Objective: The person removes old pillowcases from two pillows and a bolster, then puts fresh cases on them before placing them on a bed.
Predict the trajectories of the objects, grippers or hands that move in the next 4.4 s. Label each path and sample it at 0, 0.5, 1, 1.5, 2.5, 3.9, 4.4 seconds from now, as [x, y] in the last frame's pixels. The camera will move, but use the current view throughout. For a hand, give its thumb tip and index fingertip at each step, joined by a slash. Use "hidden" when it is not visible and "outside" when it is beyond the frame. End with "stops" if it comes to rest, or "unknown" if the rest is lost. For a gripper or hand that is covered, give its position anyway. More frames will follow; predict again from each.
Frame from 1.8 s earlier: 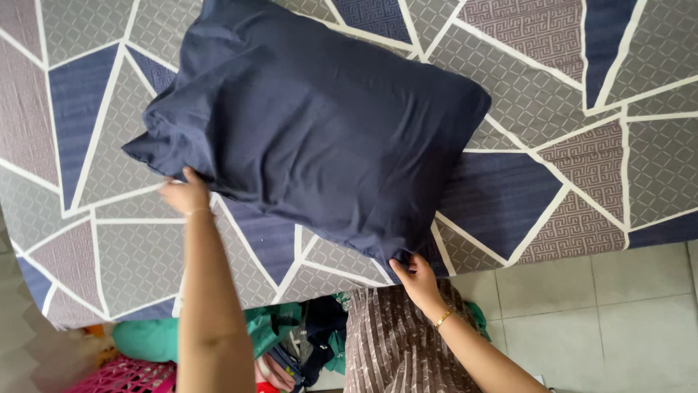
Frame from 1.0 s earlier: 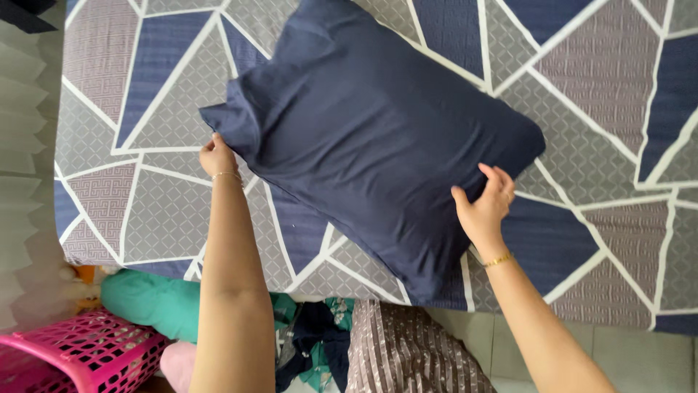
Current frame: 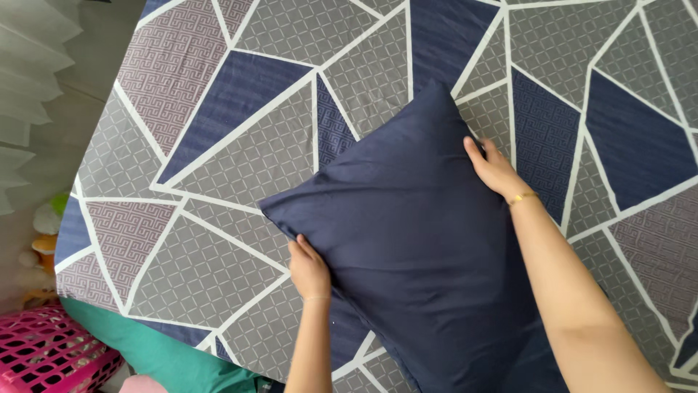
navy blue pillow: [420, 240] [400, 233] [465, 161] [505, 186] [540, 244] [644, 227] [589, 222]
left hand: [303, 238]/[304, 249] [305, 251]/[281, 250] [341, 270]/[316, 259] [598, 277]/[572, 250] outside [604, 267]/[588, 263] [570, 278]/[566, 254]
right hand: [471, 142]/[484, 141] [462, 168]/[469, 170] [436, 271]/[458, 271] [618, 231]/[622, 217] outside/[690, 345] [656, 333]/[674, 309] [625, 345]/[631, 345]

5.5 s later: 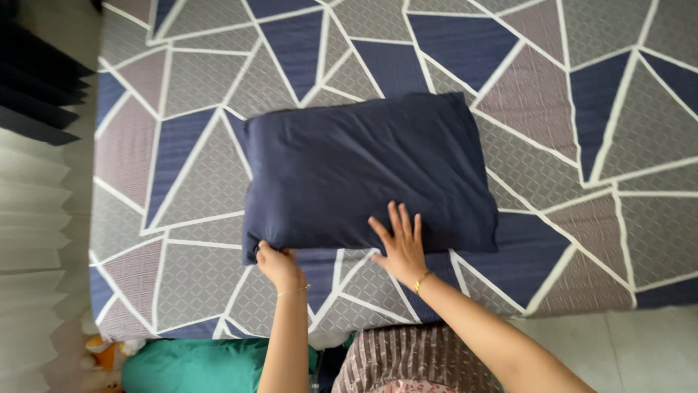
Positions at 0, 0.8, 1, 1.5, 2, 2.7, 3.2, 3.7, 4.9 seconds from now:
navy blue pillow: [369, 175] [319, 230] [340, 204] [335, 278] outside outside [449, 241] [448, 231] [406, 273]
black power cord: hidden [665, 104] [665, 104] [665, 104] [665, 104] [665, 104] [665, 104] [665, 104] [497, 118]
left hand: [259, 239]/[271, 239] [298, 210]/[299, 210] [314, 212]/[297, 221] [327, 221]/[323, 220] [327, 231]/[322, 224] [335, 235]/[325, 224] [360, 196]/[325, 190] [369, 217]/[353, 214] [372, 239]/[365, 221]
right hand: [372, 256]/[372, 216] [439, 106]/[449, 94] [424, 169]/[447, 142] [417, 187]/[432, 178] [465, 227]/[474, 222] [475, 229]/[482, 223] [511, 195]/[529, 196] [479, 211]/[493, 206] [436, 127]/[441, 131]

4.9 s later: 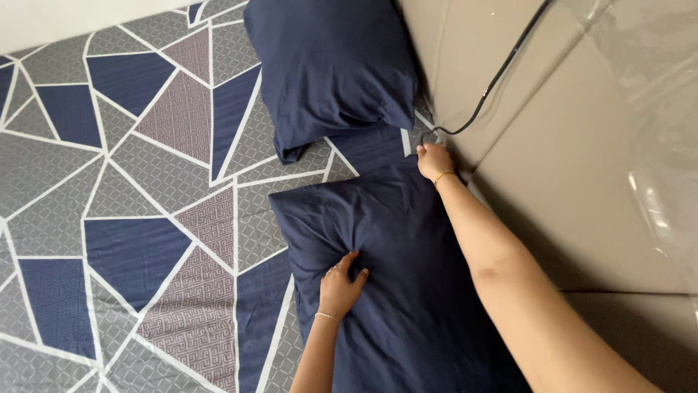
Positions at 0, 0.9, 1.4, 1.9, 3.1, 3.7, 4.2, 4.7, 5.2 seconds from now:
navy blue pillow: [393, 284] [364, 227] [364, 227] [376, 219] hidden hidden hidden hidden hidden
black power cord: [473, 118] [453, 69] outside stops
left hand: [365, 271]/[355, 252] [358, 243]/[346, 221] [370, 252]/[356, 230] [336, 256]/[328, 257] outside outside outside outside outside
right hand: [415, 146]/[421, 151] [428, 109]/[425, 101] [437, 216]/[454, 186] [421, 211]/[437, 179] outside outside outside outside outside

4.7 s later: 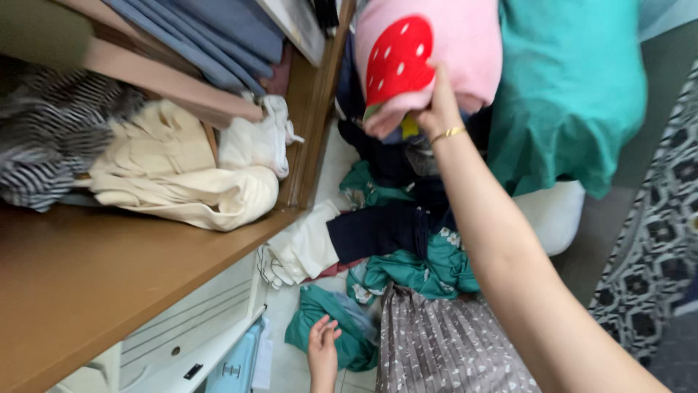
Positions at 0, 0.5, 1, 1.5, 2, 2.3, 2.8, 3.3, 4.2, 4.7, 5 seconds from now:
left hand: [328, 325]/[327, 316] [378, 314]/[423, 289] unknown
right hand: [430, 60]/[408, 59] [544, 348]/[498, 331] unknown

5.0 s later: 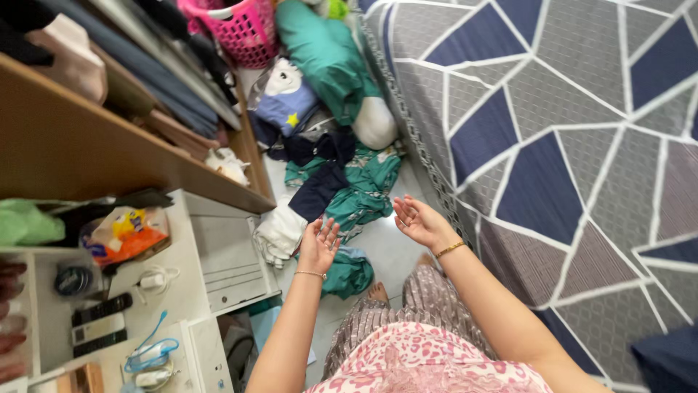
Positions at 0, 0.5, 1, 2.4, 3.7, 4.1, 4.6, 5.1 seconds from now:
blue blanket with yellow star: [286, 98] [286, 98] [286, 98] [371, 134] outside outside outside outside
left hand: [316, 222]/[321, 222] [288, 229]/[292, 229] [309, 228]/[313, 226] [328, 137]/[340, 142] [696, 280]/outside outside [650, 210]/[629, 206] [650, 180]/[642, 182]
right hand: [408, 202]/[408, 199] [357, 172]/[354, 179] [326, 172]/[332, 180] [395, 127]/[383, 131] outside outside outside/[678, 277] outside

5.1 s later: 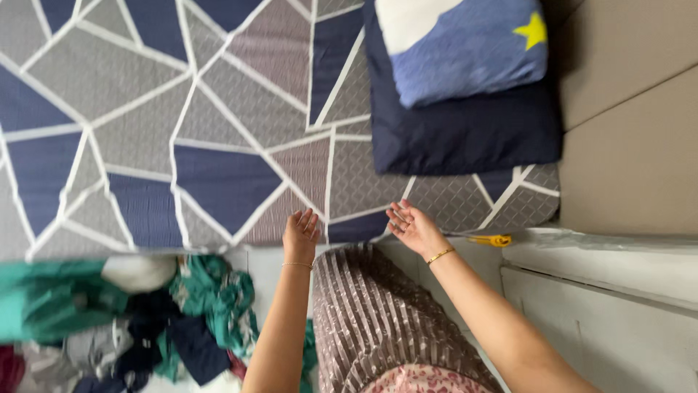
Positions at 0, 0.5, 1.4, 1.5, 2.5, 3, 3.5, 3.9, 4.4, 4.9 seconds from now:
left hand: [294, 217]/[301, 211] [340, 269]/[344, 264] [349, 231]/[348, 234] [349, 227]/[349, 231] [378, 246]/[376, 247] [323, 316]/[328, 312] outside outside outside outside
right hand: [403, 211]/[403, 202] [401, 261]/[414, 251] [397, 233]/[397, 236] [393, 231]/[393, 235] [438, 227]/[438, 228] [429, 331]/[424, 333] outside outside outside [133, 370]/[153, 362]

